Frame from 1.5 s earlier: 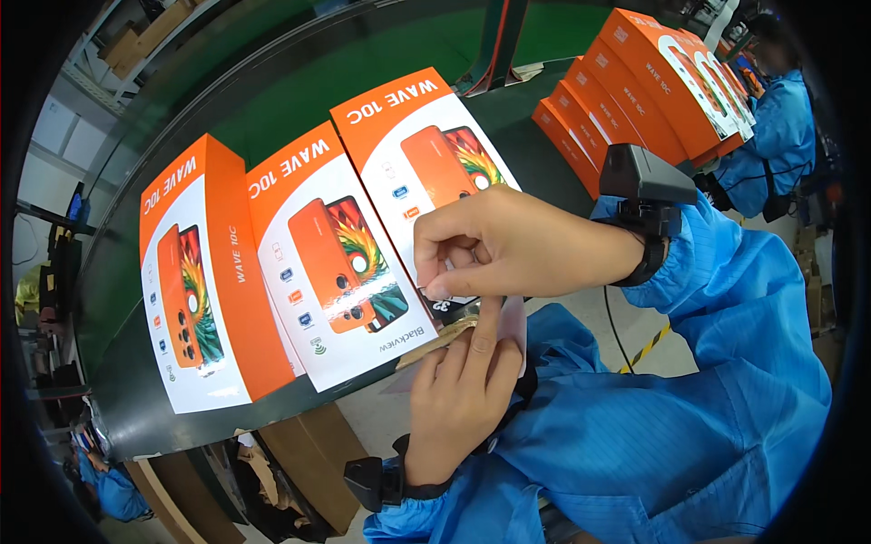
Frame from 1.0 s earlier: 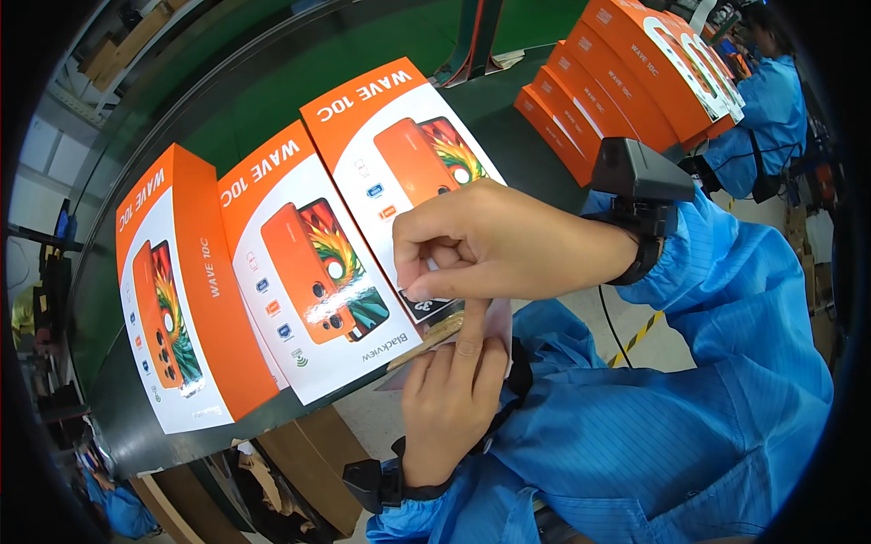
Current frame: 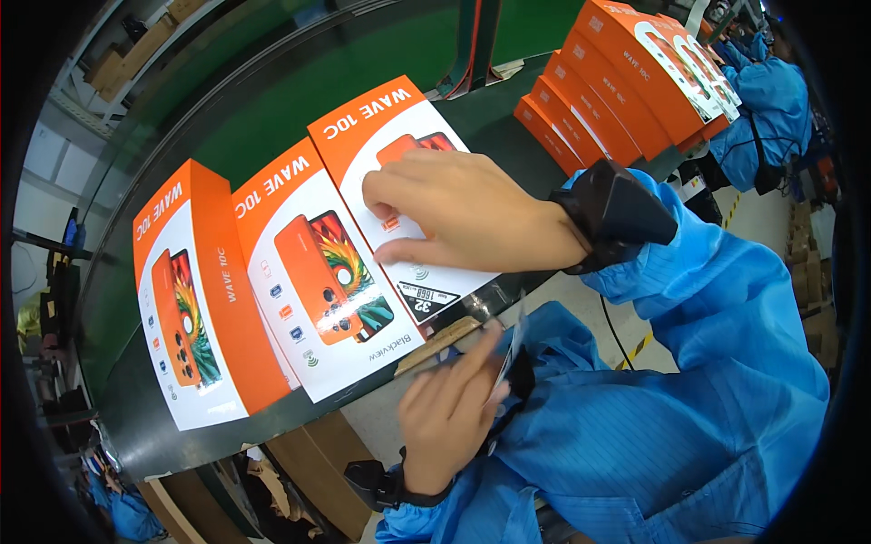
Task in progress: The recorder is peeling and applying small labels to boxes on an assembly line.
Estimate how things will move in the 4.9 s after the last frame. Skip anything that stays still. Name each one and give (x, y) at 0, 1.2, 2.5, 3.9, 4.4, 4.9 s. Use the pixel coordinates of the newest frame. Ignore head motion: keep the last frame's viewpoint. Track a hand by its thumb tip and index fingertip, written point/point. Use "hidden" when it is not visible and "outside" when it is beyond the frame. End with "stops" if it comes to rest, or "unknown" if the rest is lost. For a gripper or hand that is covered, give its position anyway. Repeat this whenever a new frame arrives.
sheet of triangular labels: (512, 347) (311, 520) (402, 456) (398, 407) stops
black triangular label: hidden hidden (289, 408) (297, 401) (298, 401) (295, 389)
left hand: (493, 381)/(475, 371) (345, 515)/(313, 491) (428, 477)/(424, 469) (411, 410)/(406, 407) stops
right hand: (392, 266)/(388, 216) (381, 512)/(331, 507) (306, 365)/(308, 349) (314, 383)/(319, 376) (317, 382)/(319, 375) (330, 365)/(300, 337)

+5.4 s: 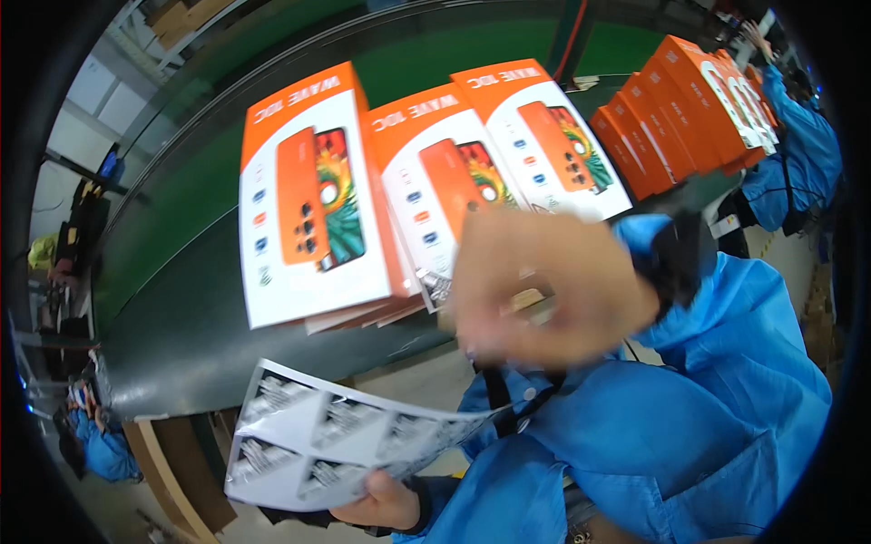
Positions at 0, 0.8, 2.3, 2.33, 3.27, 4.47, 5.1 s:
sheet of triangular labels: (347, 435) (324, 412) (439, 314) (441, 314) (444, 324) (454, 318) (263, 365)
orange and white phone box: (313, 197) (313, 197) (313, 197) (313, 197) (313, 197) (313, 197) (337, 190)
black triangular label: hidden (355, 408) (295, 299) (295, 300) (307, 310) (312, 303) (293, 299)
left hand: (378, 473)/(320, 442) (328, 449)/(345, 422) (386, 342)/(387, 355) (387, 341)/(388, 354) (399, 348)/(400, 348) (408, 347)/(409, 350) (201, 258)/(227, 241)
right hand: (460, 347)/(443, 314) (391, 447)/(368, 442) (266, 293)/(283, 282) (266, 295)/(283, 283) (278, 297)/(291, 294) (289, 280)/(283, 215) (384, 197)/(395, 134)

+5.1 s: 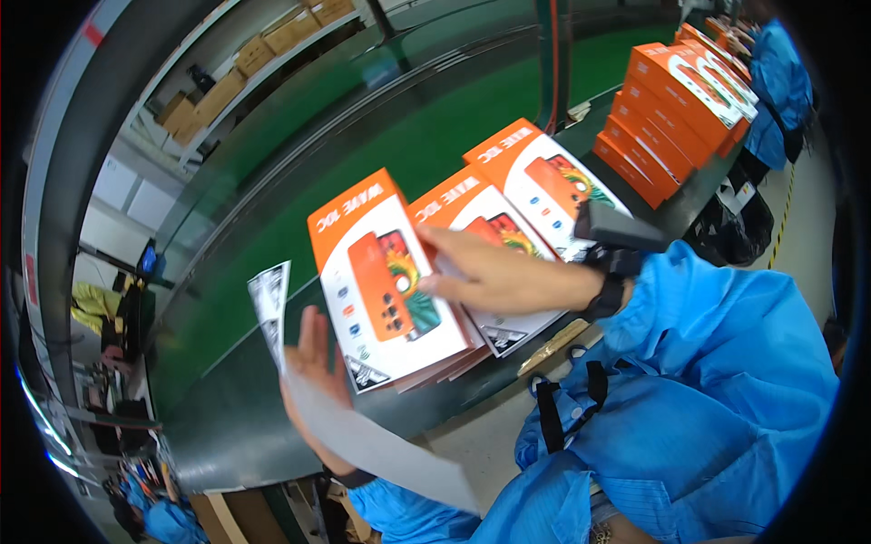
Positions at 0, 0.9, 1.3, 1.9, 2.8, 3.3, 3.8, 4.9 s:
sheet of triangular labels: (347, 428) (593, 376) hidden hidden hidden hidden (543, 447) (381, 428)
orange and white phone box: (385, 283) (665, 152) (763, 142) (750, 82) (706, 43) (710, 37) hidden hidden
left hand: (283, 351)/(301, 335) (529, 199)/(528, 210) (606, 137)/(600, 150) (645, 92)/(641, 104) (622, 102)/(622, 114) (630, 127)/(629, 139) (463, 523)/(480, 513) (368, 481)/(347, 446)
right hand: (424, 284)/(421, 227) (714, 189)/(674, 155) (801, 189)/(772, 152) (766, 100)/(755, 93) (728, 47)/(733, 66) (751, 63)/(745, 66) (822, 182)/(814, 162) (464, 443)/(419, 438)

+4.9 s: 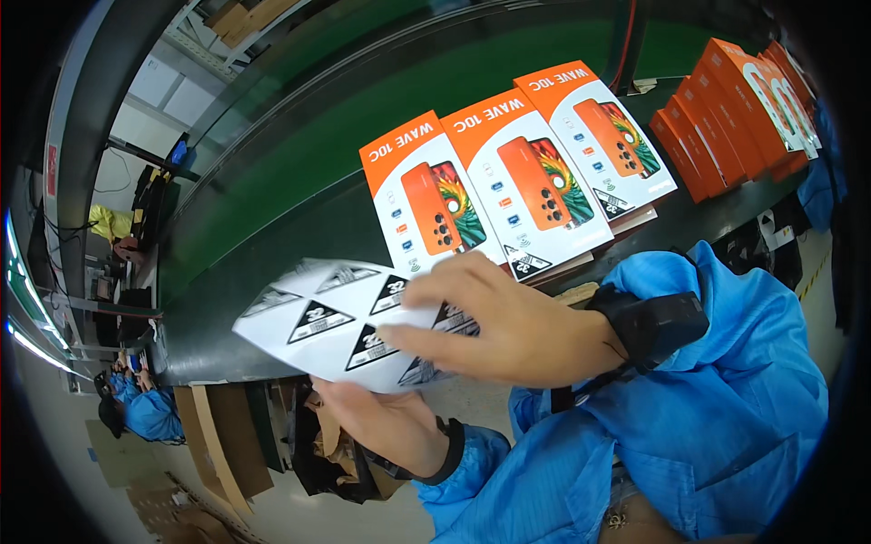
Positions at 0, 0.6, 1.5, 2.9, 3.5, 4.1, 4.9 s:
sheet of triangular labels: (361, 326) (359, 379) (451, 344) (448, 343) (387, 309) (393, 346) (403, 393)
stacks of orange phone boxes: (732, 120) (732, 120) (732, 120) (732, 120) (742, 124) (756, 112) (766, 114)
black triangular label: hidden (423, 343) (458, 308) (649, 199) stops
left hand: (331, 380)/(323, 340) (389, 385)/(358, 378) (434, 340)/(414, 315) (415, 333)/(407, 303) (380, 261)/(387, 247) (423, 198)/(408, 197) (395, 269)/(392, 270)
right hand: (441, 364)/(394, 342) (444, 376)/(414, 360) (413, 281)/(418, 275) (429, 247)/(422, 212) (653, 167)/(656, 148) (670, 152)/(670, 128) (624, 150)/(611, 113)

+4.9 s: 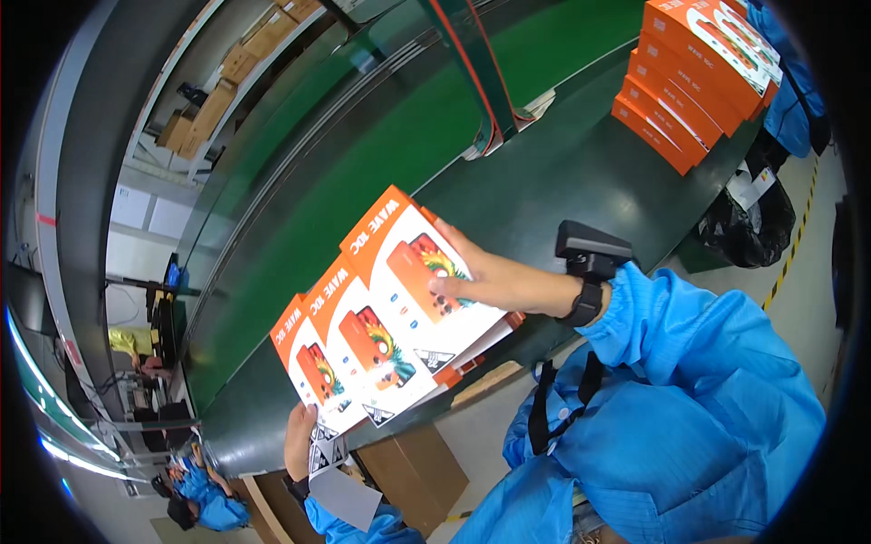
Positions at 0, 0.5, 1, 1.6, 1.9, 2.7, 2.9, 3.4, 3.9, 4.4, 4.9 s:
sheet of triangular labels: (338, 483) (413, 449) (488, 304) (511, 283) (420, 402) (359, 473) (370, 476) (359, 452) (358, 452) (373, 443) (374, 440)
orange and white phone box: (365, 343) (549, 237) (594, 194) (580, 196) stops
orange and white phone box: (425, 279) (635, 168) (639, 161) (620, 163) stops
orange and white phone box: (316, 370) (424, 278) (525, 219) (523, 226) stops
black triangular label: hidden hidden hidden hidden hidden (373, 480) (372, 475) (372, 470) (329, 416) (336, 413) (338, 413)
left hand: (310, 407)/(319, 399) (417, 359)/(398, 313) (519, 248)/(518, 247) (469, 266)/(416, 223) (429, 441)/(399, 403) (379, 486)/(385, 477) (382, 479)/(375, 469) (353, 471)/(358, 452) (342, 455)/(326, 441) (358, 434)/(343, 417) (361, 434)/(345, 417)
right hand: (434, 286)/(440, 221) (659, 178)/(631, 132) (652, 161)/(638, 144) (611, 301)/(584, 278) (500, 410)/(494, 399) (385, 491)/(362, 476) (386, 486)/(372, 476) (396, 491)/(380, 492) (320, 415)/(326, 412) (330, 411)/(329, 406) (333, 409)/(330, 405)

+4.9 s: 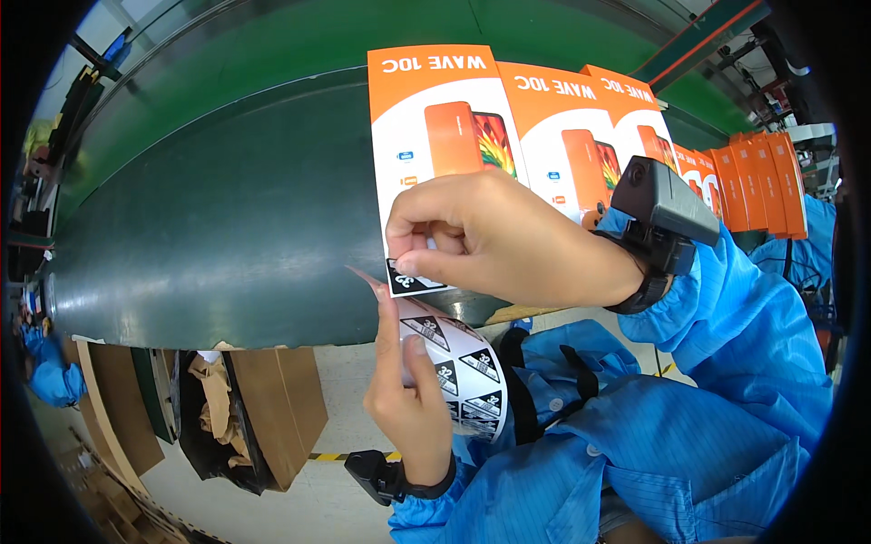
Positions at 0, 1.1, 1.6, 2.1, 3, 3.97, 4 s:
sheet of triangular labels: (452, 360) (430, 396) (416, 455) (477, 390) (416, 370) (404, 351) (405, 351)
black triangular label: hidden (483, 385) (533, 396) (543, 362) (607, 318) (564, 286) (563, 285)
left hand: (412, 343)/(384, 296) (453, 427)/(410, 393) (508, 436)/(443, 408) (510, 410)/(462, 386) (436, 409)/(382, 389) (441, 403)/(410, 387) (442, 403)/(411, 387)
right hand: (420, 268)/(415, 256) (518, 401)/(520, 366) (550, 407)/(537, 385) (562, 392)/(559, 379) (611, 311)/(611, 305) (568, 279)/(574, 270) (569, 280)/(575, 269)

